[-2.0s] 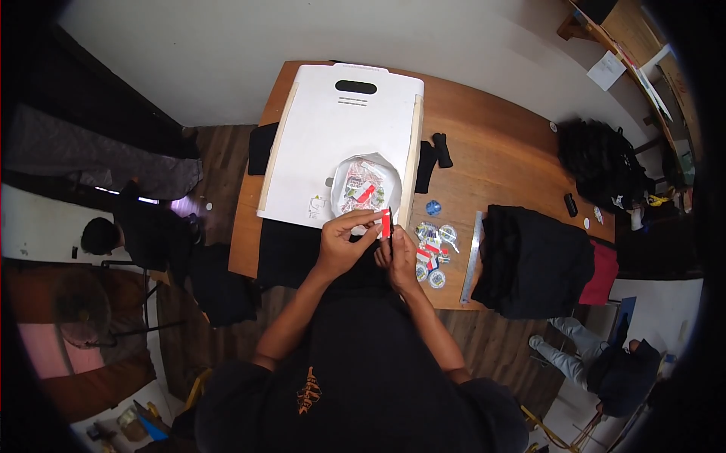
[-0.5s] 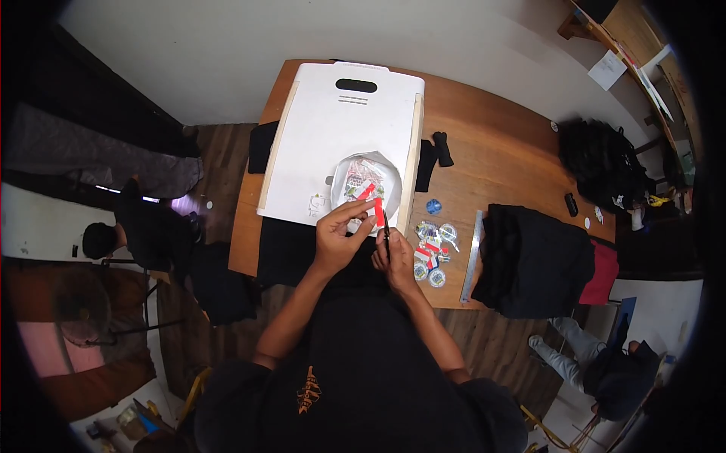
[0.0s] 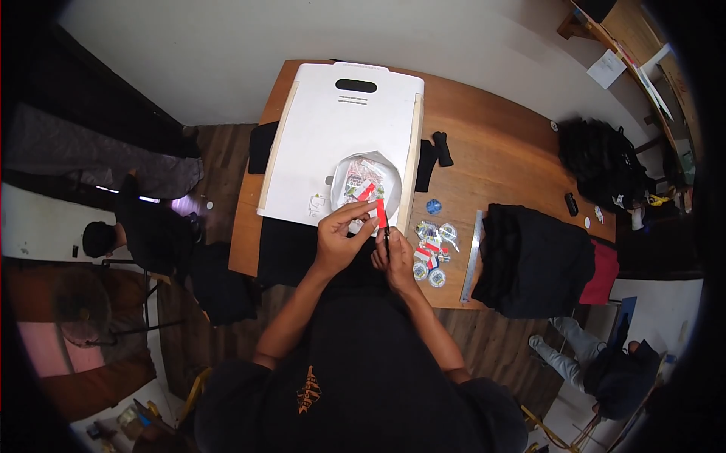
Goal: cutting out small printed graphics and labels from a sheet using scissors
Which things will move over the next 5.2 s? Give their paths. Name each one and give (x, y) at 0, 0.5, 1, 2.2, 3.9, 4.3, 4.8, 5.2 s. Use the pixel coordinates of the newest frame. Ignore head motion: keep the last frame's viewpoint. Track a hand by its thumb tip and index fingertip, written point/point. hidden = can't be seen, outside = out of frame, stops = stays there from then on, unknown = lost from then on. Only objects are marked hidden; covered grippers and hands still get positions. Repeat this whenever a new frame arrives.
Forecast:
left hand: (370, 222)/(369, 200) (373, 225)/(373, 204) (374, 226)/(374, 205) (369, 213)/(364, 186) stops

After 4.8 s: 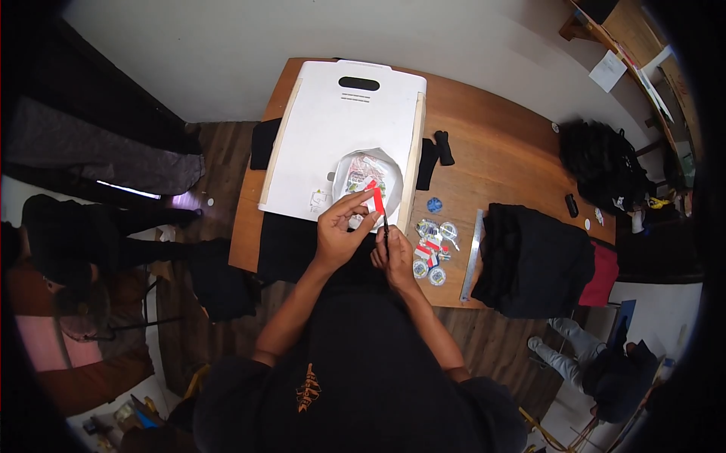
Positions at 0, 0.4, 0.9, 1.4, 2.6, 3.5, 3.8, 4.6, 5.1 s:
red and white flag label: (374, 203) (374, 202) (373, 203) (374, 204) (376, 204) (374, 204) (367, 206) (363, 217) (365, 218)
left hand: (372, 212)/(368, 185) (372, 211)/(368, 185) (371, 212)/(367, 185) (372, 213)/(368, 185) (372, 213)/(370, 185) (370, 215)/(366, 187) (362, 215)/(360, 201) (356, 228)/(357, 209) (352, 222)/(357, 207)

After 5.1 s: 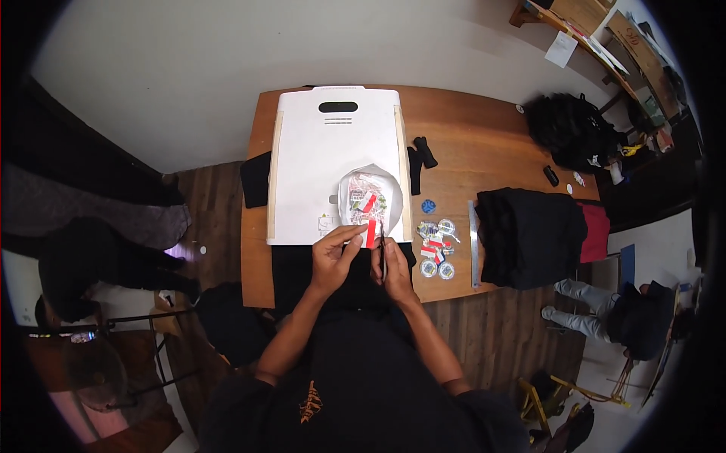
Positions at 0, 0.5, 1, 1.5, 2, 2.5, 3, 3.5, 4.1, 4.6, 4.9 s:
red and white flag label: (368, 233) (369, 234) (372, 238) (373, 237) (373, 236) (373, 237) (362, 219) stops
left hand: (357, 240)/(358, 224) (360, 237)/(361, 220) (363, 239)/(364, 223) (365, 240)/(365, 222) (365, 241)/(365, 222) (366, 242)/(366, 223) (359, 232)/(352, 205) stops

